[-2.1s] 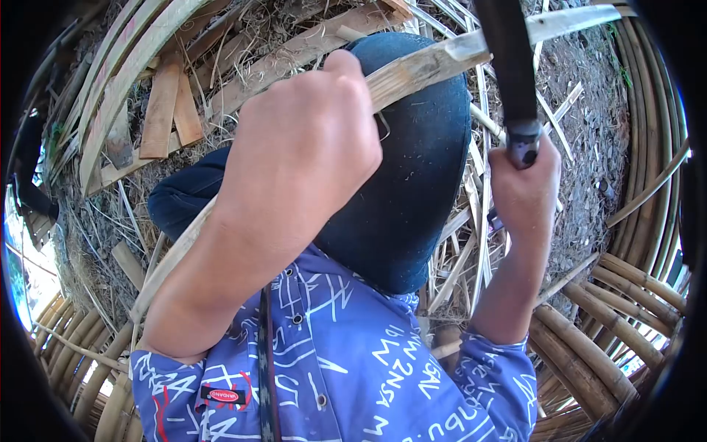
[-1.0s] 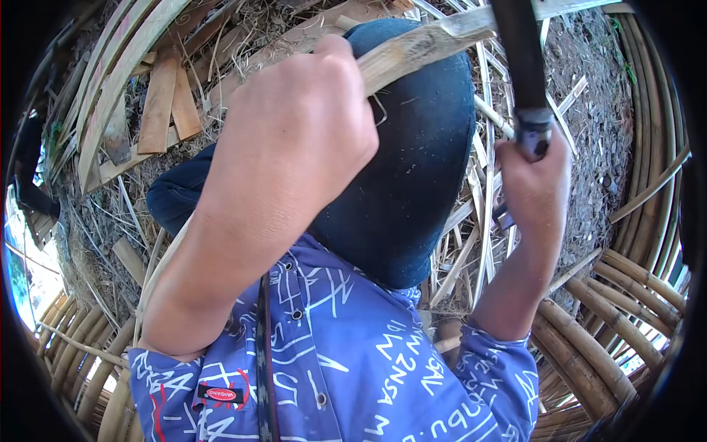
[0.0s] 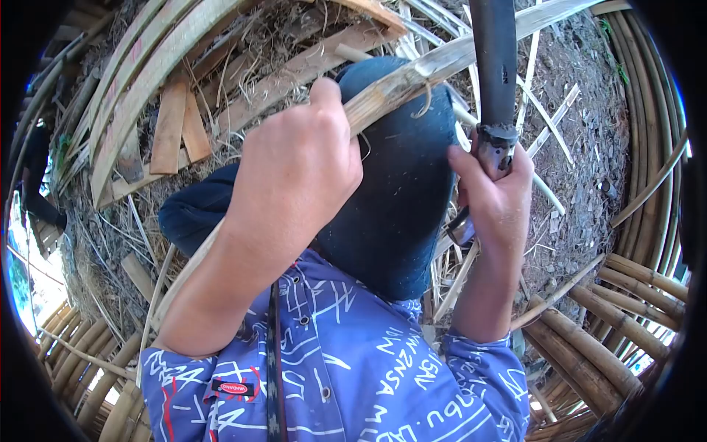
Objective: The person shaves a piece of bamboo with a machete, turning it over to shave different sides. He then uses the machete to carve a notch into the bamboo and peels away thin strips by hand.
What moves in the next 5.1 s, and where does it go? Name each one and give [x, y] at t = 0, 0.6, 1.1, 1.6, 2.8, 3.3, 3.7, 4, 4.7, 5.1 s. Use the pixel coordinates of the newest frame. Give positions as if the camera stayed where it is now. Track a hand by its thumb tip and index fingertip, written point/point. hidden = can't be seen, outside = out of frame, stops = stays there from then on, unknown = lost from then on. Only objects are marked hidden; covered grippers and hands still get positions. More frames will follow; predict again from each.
machete with dark blade: [496, 64] outside [512, 1] outside [595, 118] [599, 102] [544, 68] [525, 58] [566, 71] [415, 25]
long split bamboo strip: [381, 97] [391, 97] [394, 100] [393, 108] [455, 105] [447, 131] [442, 125] [433, 126] [437, 116] [421, 123]
left hand: [337, 124]/[321, 115] [336, 126]/[322, 114] [337, 121]/[325, 116] [334, 116]/[324, 114] [379, 151]/[327, 139] [340, 186]/[290, 169] [338, 183]/[286, 173] [343, 185]/[291, 177] [345, 182]/[296, 174] [343, 175]/[296, 162]
right hand: [456, 151]/[468, 153] [445, 106]/[459, 94] [462, 98]/[469, 86] [461, 107]/[477, 92] [522, 175]/[531, 163] [564, 158]/[572, 155] [522, 165]/[540, 158] [493, 172]/[517, 157] [542, 138]/[558, 125] [470, 167]/[491, 148]

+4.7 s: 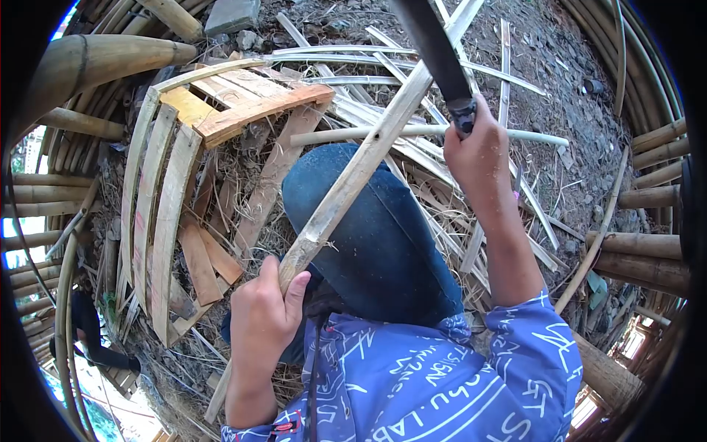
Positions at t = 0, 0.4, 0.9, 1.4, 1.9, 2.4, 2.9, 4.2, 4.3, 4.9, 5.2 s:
machete with dark blade: [435, 46] [291, 132] [427, 45] [271, 140] [459, 42] [459, 55] [462, 58] [478, 64] [470, 65] [485, 65] [474, 71]
long split bamboo strip: [351, 181] [343, 194] [341, 187] [336, 193] [358, 165] [354, 177] [352, 181] stops
left hand: [308, 268]/[280, 275] [305, 264]/[278, 266] [304, 267]/[276, 270] [302, 267]/[274, 268] [299, 270]/[269, 272] [298, 274]/[265, 281] [297, 275]/[263, 283] [298, 279]/[266, 278] stops
right hand: [457, 123]/[464, 99] [401, 200]/[406, 175] [450, 109]/[457, 92] [405, 178]/[403, 157] [483, 99]/[488, 84] [471, 122]/[477, 107] [470, 129]/[473, 118] [493, 133]/[492, 122] [490, 135]/[489, 125] [490, 132]/[486, 118] [485, 137]/[481, 122]

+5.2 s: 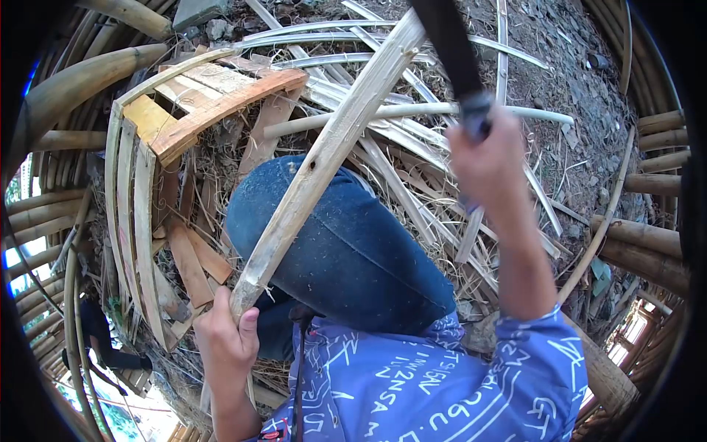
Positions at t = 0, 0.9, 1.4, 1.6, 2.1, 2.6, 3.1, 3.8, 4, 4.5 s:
machete with dark blade: [451, 44] [390, 59] [346, 65] [396, 41] [371, 58] [348, 79] [335, 87] [289, 119] [253, 135] [228, 131]
long split bamboo strip: [308, 188] [295, 192] [300, 197] [301, 196] [283, 196] [283, 196] [272, 209] [266, 220] [259, 216] [258, 200]
left hand: [257, 303]/[232, 300] [257, 306]/[235, 304] [259, 309]/[237, 313] [261, 311]/[238, 317] [251, 312]/[229, 320] [246, 310]/[220, 315] [245, 308]/[219, 316] [251, 298]/[225, 301] [246, 294]/[230, 285] [243, 285]/[230, 270]
right hand: [467, 127]/[463, 109] [436, 151]/[436, 130] [432, 161]/[429, 136] [430, 153]/[431, 132] [426, 163]/[423, 139] [417, 166]/[415, 147] [396, 173]/[392, 153] [381, 182]/[375, 159] [369, 195]/[360, 167] [341, 209]/[339, 191]

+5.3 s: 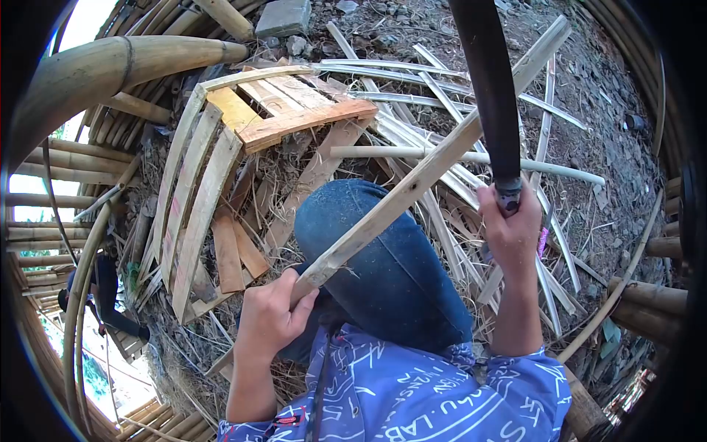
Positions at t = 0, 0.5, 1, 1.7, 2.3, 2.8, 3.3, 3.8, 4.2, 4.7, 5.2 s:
machete with dark blade: [494, 88] [537, 71] [521, 86] [514, 97] [515, 98] [510, 105] [488, 113] [418, 127] [450, 124] [418, 138] [461, 120]
long split bamboo strip: [382, 214] [372, 181] [374, 201] [364, 208] [365, 203] [351, 199] [334, 201] [329, 199] [330, 202] [321, 210] [326, 213]
left hand: [314, 288]/[295, 284] [272, 296]/[258, 300] [244, 311]/[234, 317] [243, 314]/[228, 317] [232, 313]/[219, 314] [229, 314]/[219, 318] [229, 315]/[219, 318] [230, 314]/[219, 319] [228, 326]/[219, 326] stops
right hand: [483, 184]/[491, 182] [535, 135]/[547, 143] [519, 152]/[529, 151] [511, 182]/[515, 170] [516, 177]/[518, 164] [501, 177]/[503, 167] [485, 187]/[488, 179] [459, 195]/[461, 178] [472, 190]/[473, 167] [454, 203]/[452, 186] [470, 183]/[468, 168]

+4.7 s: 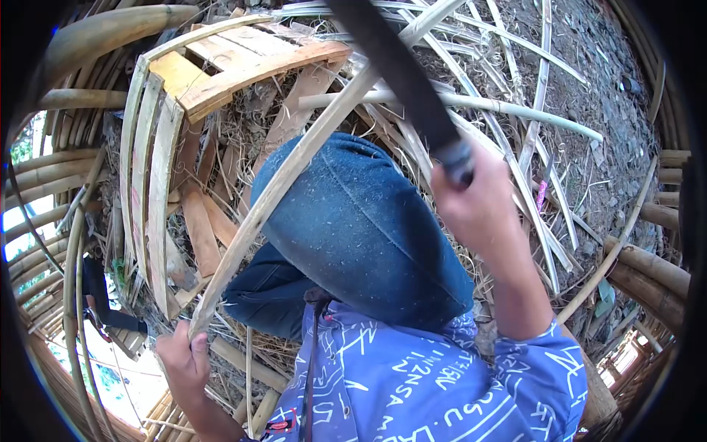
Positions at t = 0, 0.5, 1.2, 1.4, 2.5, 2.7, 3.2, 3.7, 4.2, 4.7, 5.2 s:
machete with dark blade: [403, 75] [461, 52] [422, 64] [410, 74] [409, 63] [312, 112] [392, 65] [299, 115] [309, 114] [297, 127] [287, 146]
long split bamboo strip: [287, 175] [292, 179] [285, 181] [280, 182] [296, 192] [292, 192] [322, 172] [313, 188] [305, 191] [299, 204] [295, 217]
left hand: [200, 329]/[192, 330] [204, 330]/[195, 331] [200, 328]/[190, 336] [201, 324]/[193, 330] [228, 317]/[214, 321] [236, 311]/[223, 317] [259, 292]/[244, 306] [263, 293]/[248, 310] [267, 285]/[254, 304] [271, 279]/[260, 294] [272, 276]/[263, 291]
right hand: [455, 160]/[451, 136] [475, 134]/[472, 114] [452, 149]/[451, 132] [461, 145]/[457, 130] [436, 150]/[430, 121] [430, 184]/[422, 145] [451, 193]/[446, 164] [440, 213]/[436, 182] [427, 216]/[423, 183] [426, 220]/[419, 191] [415, 232]/[410, 197]

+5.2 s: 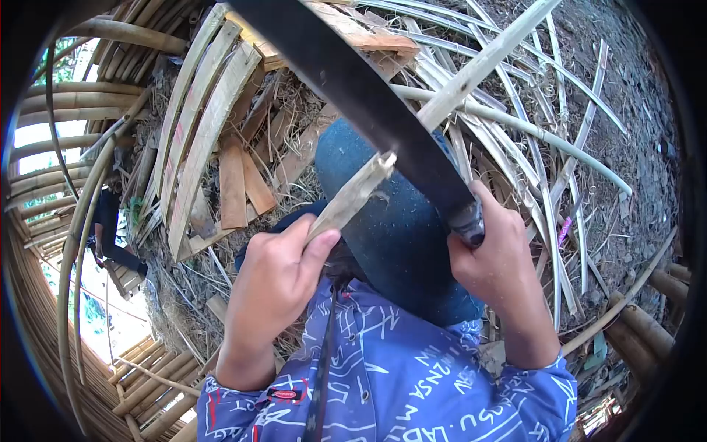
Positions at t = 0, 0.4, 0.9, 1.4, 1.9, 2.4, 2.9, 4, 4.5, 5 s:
machete with dark blade: [373, 113] [431, 95] [396, 125] [444, 104] [528, 69] [591, 64] [583, 72] [406, 86] [473, 84] [464, 90]
long split bamboo strip: [370, 177] [384, 168] [376, 180] [383, 162] [397, 128] [407, 175] [397, 192] [396, 193] [394, 189] [391, 189]
left hand: [334, 228]/[315, 244] [340, 223]/[324, 239] [347, 221]/[328, 239] [333, 224]/[320, 244] [317, 240]/[296, 234] [296, 268]/[264, 241] [264, 259]/[256, 256] [292, 274]/[286, 276] [300, 270]/[294, 273] [310, 264]/[306, 261]
right hand: [471, 220]/[473, 188] [474, 216]/[473, 189] [467, 232]/[463, 200] [471, 227]/[468, 190] [493, 212]/[502, 209] [560, 176]/[567, 175] [556, 177]/[567, 157] [492, 208]/[500, 174] [509, 203]/[517, 163] [498, 198]/[502, 169]

